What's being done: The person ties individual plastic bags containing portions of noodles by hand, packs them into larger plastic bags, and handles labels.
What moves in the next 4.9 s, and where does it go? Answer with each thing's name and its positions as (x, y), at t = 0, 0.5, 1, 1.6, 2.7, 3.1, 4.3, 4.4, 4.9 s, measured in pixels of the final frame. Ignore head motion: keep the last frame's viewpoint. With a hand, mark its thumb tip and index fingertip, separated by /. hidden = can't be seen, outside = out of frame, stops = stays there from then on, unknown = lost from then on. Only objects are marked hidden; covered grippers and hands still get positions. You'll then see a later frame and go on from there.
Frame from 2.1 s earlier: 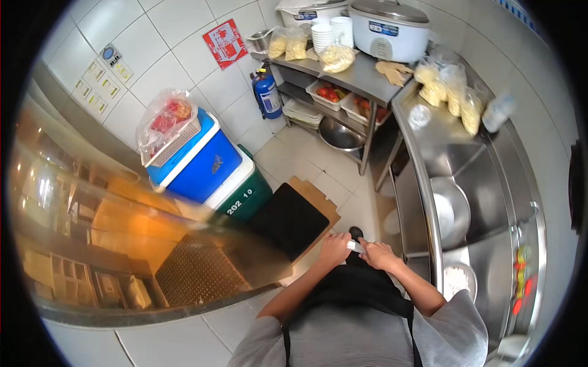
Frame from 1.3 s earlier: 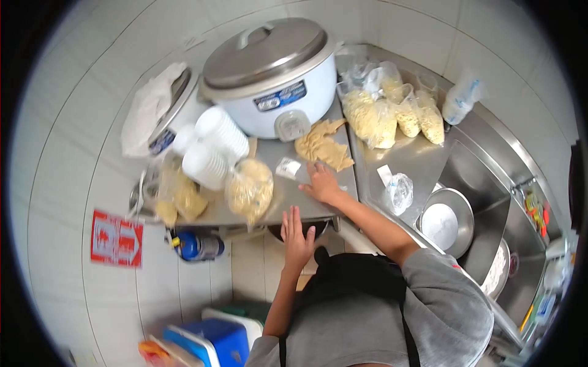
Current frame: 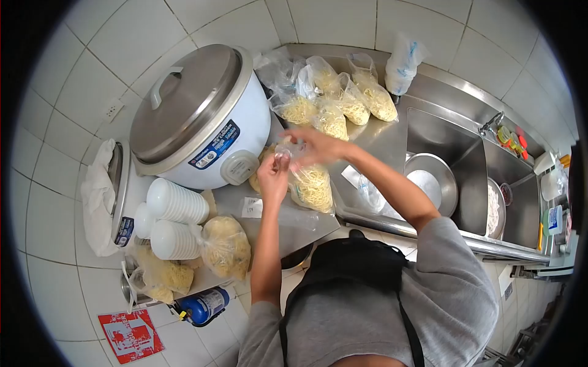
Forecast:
small bag of noodles: (311, 183) (310, 185) (309, 192) (364, 191) (366, 183) (367, 186) (358, 184) (360, 185) (365, 188)
crumpled clear plastic bag: (371, 194) (364, 188) (277, 161) (289, 155) stops
left hand: (287, 153)/(286, 157) (283, 160)/(284, 166) (282, 190)/(283, 187) (375, 183)/(365, 160) (376, 179)/(379, 171) (380, 182)/(384, 172) (354, 165)/(356, 165) (355, 170)/(356, 171) (363, 181)/(360, 179)
right hand: (294, 165)/(286, 137) (371, 179)/(371, 169) (290, 141)/(289, 132) (340, 157)/(345, 154) (404, 154)/(401, 155) (382, 187)/(388, 190) (364, 171)/(362, 167) (367, 177)/(365, 172) (367, 185)/(366, 183)

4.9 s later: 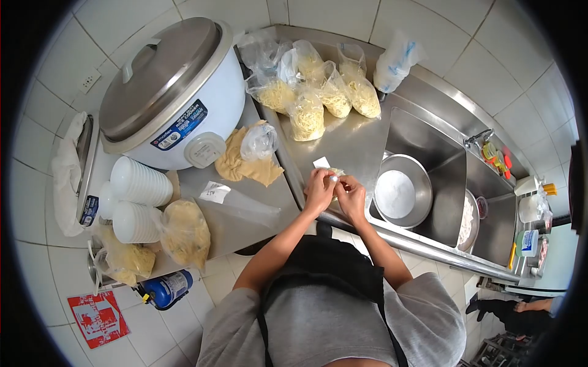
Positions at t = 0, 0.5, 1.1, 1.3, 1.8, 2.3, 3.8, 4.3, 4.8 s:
small bag of noodles: (335, 183) (334, 182) (339, 188) (331, 183) (326, 176) (327, 181) (234, 190) stops
small bag of noodles: (307, 118) (307, 118) (307, 118) (307, 118) (307, 118) (310, 117) (363, 165) (369, 163) (348, 179)
left hand: (334, 177)/(330, 175) (334, 174)/(330, 178) (332, 178)/(331, 171) (332, 179)/(330, 171) (325, 177)/(323, 172) (327, 175)/(327, 162) (228, 193)/(227, 184) (283, 189)/(280, 173) (354, 186)/(340, 154)
right hand: (338, 183)/(337, 181) (338, 182)/(337, 179) (337, 167)/(341, 167) (328, 170)/(330, 170) (305, 111)/(304, 93) (317, 95)/(322, 94) (353, 167)/(358, 158) (372, 141)/(378, 143) (339, 168)/(344, 163)

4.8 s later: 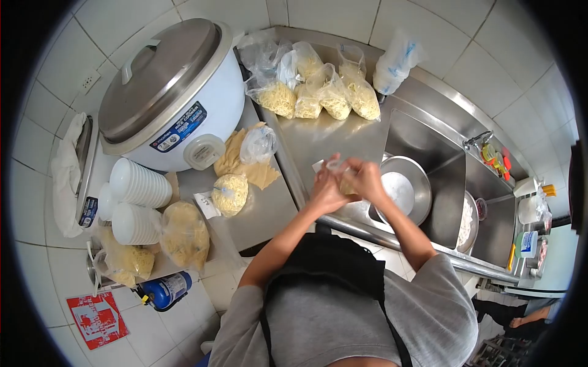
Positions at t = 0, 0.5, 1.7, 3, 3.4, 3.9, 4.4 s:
small bag of noodles: (347, 182) (343, 193) (363, 167) (335, 180) (337, 179) (337, 181) (326, 187)
left hand: (353, 188)/(340, 157) (370, 204)/(369, 196) (375, 161)/(372, 156) (334, 176)/(334, 175) (338, 176)/(336, 177) (339, 178)/(335, 179) (316, 188)/(318, 185)
right hand: (338, 171)/(343, 166) (343, 206)/(356, 205) (393, 159)/(401, 174) (338, 184)/(339, 179) (344, 180)/(343, 180) (343, 186)/(345, 185) (312, 153)/(314, 153)

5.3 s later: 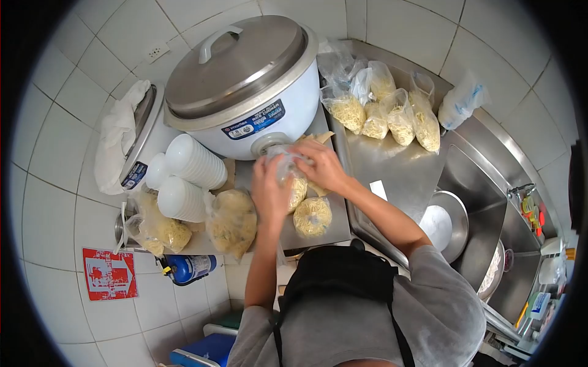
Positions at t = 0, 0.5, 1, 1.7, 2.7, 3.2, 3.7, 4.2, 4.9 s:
crumpled clear plastic bag: (285, 161) (241, 175) stops
tan cloth: (316, 161) (344, 151) (414, 159) (423, 171) (412, 192) (420, 182) stops
white handwritten label: (378, 191) (378, 191) (378, 191) (378, 191) (380, 177) (389, 186) (349, 191) (337, 172) (383, 212)
left hand: (286, 176)/(280, 160) (300, 199)/(294, 178) (381, 221)/(389, 204) (376, 193)/(376, 178) (372, 182)/(365, 178) (382, 184)/(380, 179) (332, 200)/(342, 197) (306, 198)/(314, 187) (371, 217)/(381, 209)
right hand: (305, 155)/(302, 146) (351, 148)/(351, 141) (399, 165)/(402, 155) (409, 180)/(408, 166) (411, 207)/(406, 192) (392, 196)/(390, 183) (367, 189)/(363, 174) (350, 168)/(349, 159) (398, 206)/(399, 199)

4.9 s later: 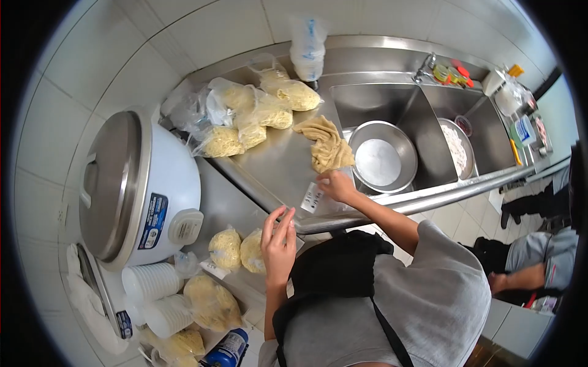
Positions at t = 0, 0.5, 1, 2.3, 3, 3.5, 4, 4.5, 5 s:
small bag of noodles: (275, 113) (275, 113) (261, 130) (273, 175) (277, 191) (295, 175) (290, 181) (300, 174) (313, 173)
tan cloth: (326, 144) (326, 144) (326, 144) (292, 196) (305, 128) (314, 131) stops
left hand: (290, 223)/(292, 211) (272, 271)/(270, 261) (263, 266)/(259, 256) (238, 182)/(240, 178) (243, 205)/(240, 198) (277, 171)/(278, 170) (304, 171)/(282, 162) (310, 163)/(304, 149) (309, 163)/(309, 152)
right hand: (320, 183)/(317, 175) (259, 123)/(239, 89) (253, 116)/(254, 106) (284, 165)/(265, 175) (283, 136)/(284, 121) (287, 176)/(275, 150) (274, 184)/(277, 175) (291, 172)/(299, 170) (319, 169)/(320, 167)

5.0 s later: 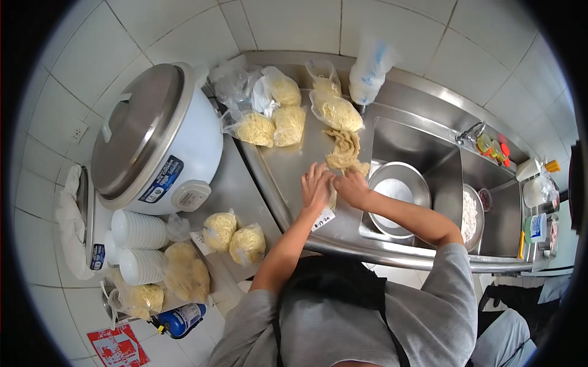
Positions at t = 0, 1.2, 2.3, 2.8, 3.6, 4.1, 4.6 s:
small bag of noodles: (328, 195) (287, 212) (299, 199) (295, 214) (218, 206) stops
small bag of noodles: (338, 112) (338, 112) (338, 112) (338, 112) (342, 148) (346, 175) (299, 175)
left hand: (329, 183)/(332, 173) (290, 175)/(290, 171) (302, 184)/(300, 184) (297, 185)/(295, 177) (259, 193)/(245, 172) (302, 204)/(297, 181) (300, 184)/(282, 163)
right hand: (335, 193)/(337, 191) (295, 176)/(292, 173) (308, 188)/(309, 185) (304, 186)/(304, 181) (340, 123)/(338, 119) (341, 154)/(341, 152) (299, 150)/(304, 148)

